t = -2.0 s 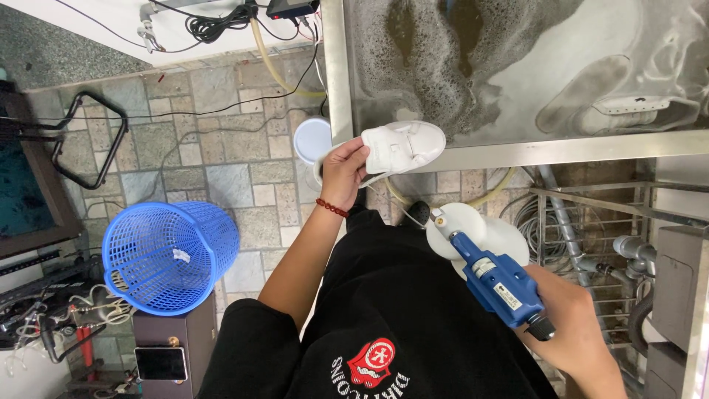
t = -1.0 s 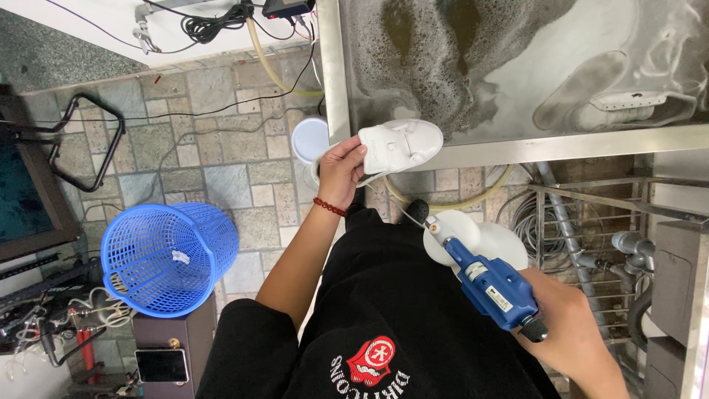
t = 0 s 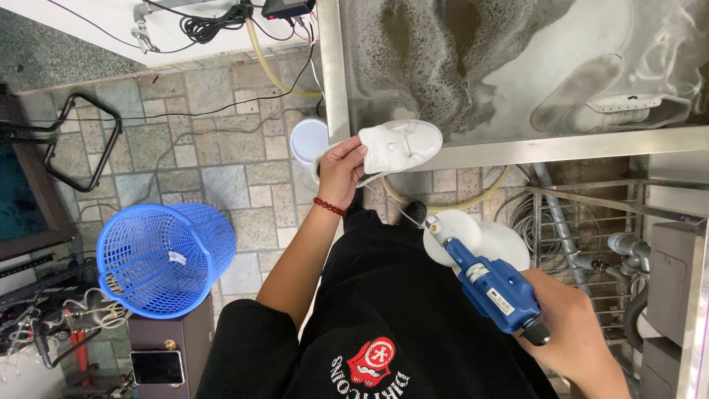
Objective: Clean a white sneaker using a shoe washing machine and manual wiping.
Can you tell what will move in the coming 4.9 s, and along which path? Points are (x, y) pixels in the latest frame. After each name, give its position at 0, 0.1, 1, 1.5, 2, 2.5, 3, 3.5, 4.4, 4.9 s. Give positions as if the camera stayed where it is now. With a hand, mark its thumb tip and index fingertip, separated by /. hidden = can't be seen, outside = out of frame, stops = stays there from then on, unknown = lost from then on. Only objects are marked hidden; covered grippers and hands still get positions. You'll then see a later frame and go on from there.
white sneaker: (388, 147) (388, 147) (387, 147) (385, 147) (385, 147) (395, 149) (400, 154) (401, 153) (395, 154) (394, 152)
blue spray gun with white bottle: (489, 284) (491, 285) (507, 301) (506, 295) (504, 294) (506, 294) (506, 297) (494, 289) (498, 282) (487, 282)
left hand: (361, 148)/(365, 138) (361, 148)/(366, 138) (359, 147)/(363, 138) (359, 147)/(362, 137) (376, 154)/(367, 123) (367, 153)/(384, 127) (439, 118)/(430, 119) (449, 112)/(437, 119) stops
right hand: (510, 321)/(510, 278) (514, 322)/(513, 279) (538, 334)/(530, 297) (533, 336)/(530, 285) (518, 332)/(529, 291) (520, 334)/(530, 299) (501, 334)/(520, 312) (487, 330)/(507, 313) (494, 324)/(517, 303) (488, 324)/(510, 296)

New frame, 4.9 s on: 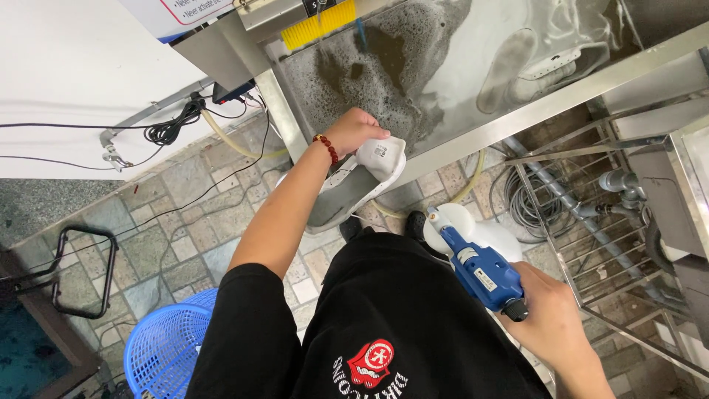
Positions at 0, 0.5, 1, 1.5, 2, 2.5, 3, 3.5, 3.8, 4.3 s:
blue spray gun with white bottle: (479, 266) (474, 264) (462, 267) (466, 271) (467, 273) (494, 260) stops
left hand: (388, 134)/(380, 143) (387, 135)/(379, 143) (388, 135)/(381, 142) (387, 135)/(380, 142) (384, 140)/(381, 142) (347, 193)/(331, 179) (353, 182)/(331, 168) (358, 184)/(336, 169) stops
right hand: (495, 305)/(503, 271) (491, 303)/(498, 269) (489, 301)/(489, 269) (491, 307)/(492, 272) (491, 310)/(493, 274) (518, 293)/(514, 261) (523, 280)/(518, 251) stops

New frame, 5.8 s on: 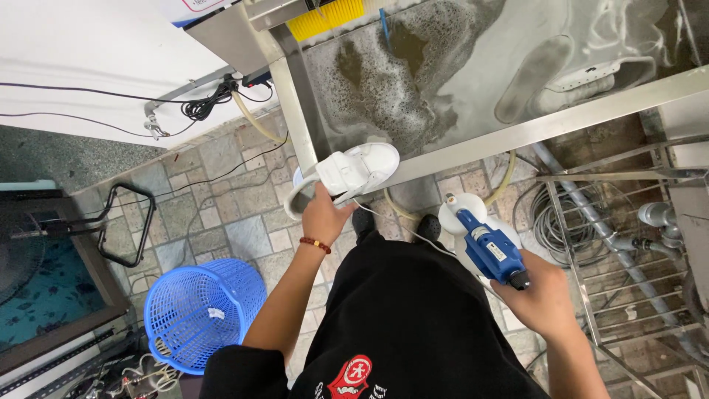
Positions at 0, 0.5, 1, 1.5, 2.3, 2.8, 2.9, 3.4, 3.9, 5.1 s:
white sneaker: (349, 175) (350, 142) (342, 85) (344, 70) (331, 69) (331, 75) (332, 77) (323, 69) (320, 71) (348, 146)
blue spray gun with white bottle: (487, 246) (470, 243) (426, 237) (431, 235) (429, 230) (442, 232) (443, 233) (439, 245) (440, 247) (480, 238)
left hand: (353, 202)/(329, 185) (340, 150)/(340, 139) (323, 88)/(336, 77) (315, 76)/(332, 64) (320, 85)/(326, 70) (319, 86)/(322, 75) (318, 88)/(323, 77) (318, 98)/(317, 80) (319, 104)/(317, 89) (320, 132)/(324, 133)
right hand: (495, 284)/(505, 261) (473, 282)/(483, 259) (430, 275)/(443, 250) (433, 277)/(449, 253) (430, 270)/(442, 248) (439, 271)/(450, 250) (440, 272)/(453, 252) (441, 284)/(452, 257) (441, 287)/(449, 252) (472, 277)/(483, 257)

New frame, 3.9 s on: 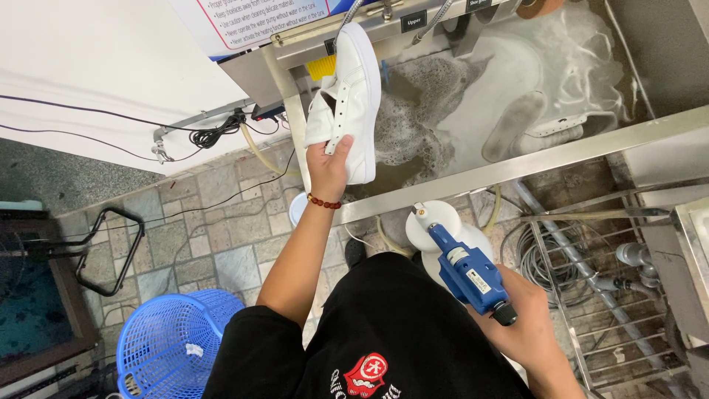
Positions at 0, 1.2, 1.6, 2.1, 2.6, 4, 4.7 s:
white sneaker: (350, 107) (359, 178) (367, 184) (370, 176) (373, 150) (345, 138) (364, 139)
blue spray gun with white bottle: (466, 267) (495, 261) (486, 267) (492, 276) (476, 296) (476, 308) (479, 301)
left hand: (348, 136)/(345, 123) (333, 164)/(337, 165) (353, 180)/(355, 180) (391, 185)/(387, 191) (371, 151)/(382, 146) (359, 142)/(370, 139) (349, 132)/(369, 128)
right hand: (470, 306)/(476, 272) (490, 299)/(499, 279) (487, 303)/(494, 280) (492, 315)/(499, 289) (491, 332)/(493, 297) (496, 350)/(498, 296) (495, 342)/(495, 301)

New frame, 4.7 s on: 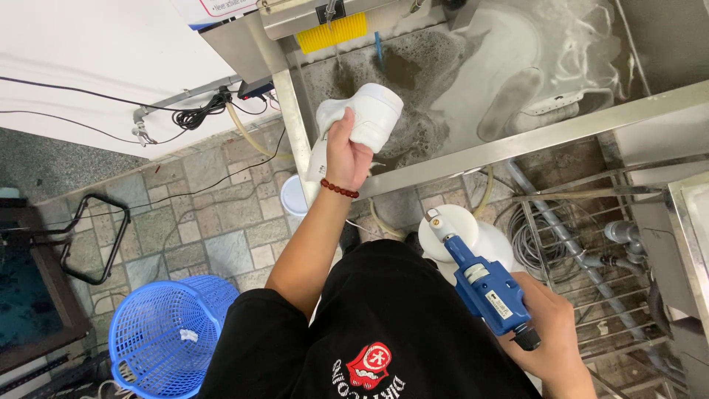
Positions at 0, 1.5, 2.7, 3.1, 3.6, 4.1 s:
white sneaker: (361, 119) (363, 105) (141, 89) (9, 196) (108, 172) (240, 144)
blue spray gun with white bottle: (483, 284) (480, 270) (425, 152) outside outside hidden
left hand: (345, 111)/(366, 106) (365, 116)/(379, 115) (100, 56)/(129, 22) (16, 200)/(33, 173) (108, 210)/(114, 177) (221, 198)/(232, 183)
right hand: (500, 325)/(500, 284) (493, 310)/(497, 268) (403, 204)/(407, 180) outside outside (336, 130)/(345, 120)

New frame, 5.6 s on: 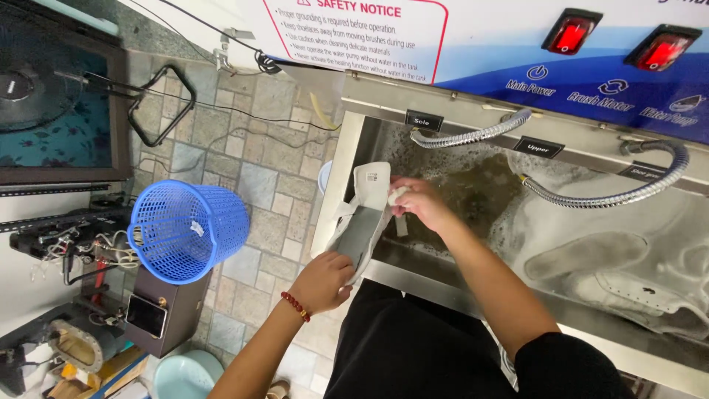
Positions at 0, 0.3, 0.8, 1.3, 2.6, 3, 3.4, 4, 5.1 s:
white sneaker: (361, 225) (371, 231) (405, 233) (390, 222) (398, 240) (399, 237) (396, 238) (398, 245) (413, 247)
small white sponge: (397, 196) (423, 185) (431, 231) (407, 235) (430, 245) (405, 252) (402, 256) (412, 254) (427, 254)
left hand: (350, 287)/(349, 277) (366, 270)/(361, 252) (389, 232)/(408, 228) (409, 257)/(415, 244) (400, 267)/(407, 250) (409, 280)/(416, 260) (408, 278)/(424, 250) (404, 277)/(421, 206) (418, 284)/(435, 212)
right hand: (398, 199)/(391, 193) (417, 187)/(415, 178) (426, 246)/(435, 219) (406, 249)/(410, 239) (436, 264)/(437, 240) (419, 259)/(416, 244) (415, 263)/(411, 252) (417, 264)/(412, 257) (429, 269)/(427, 258)

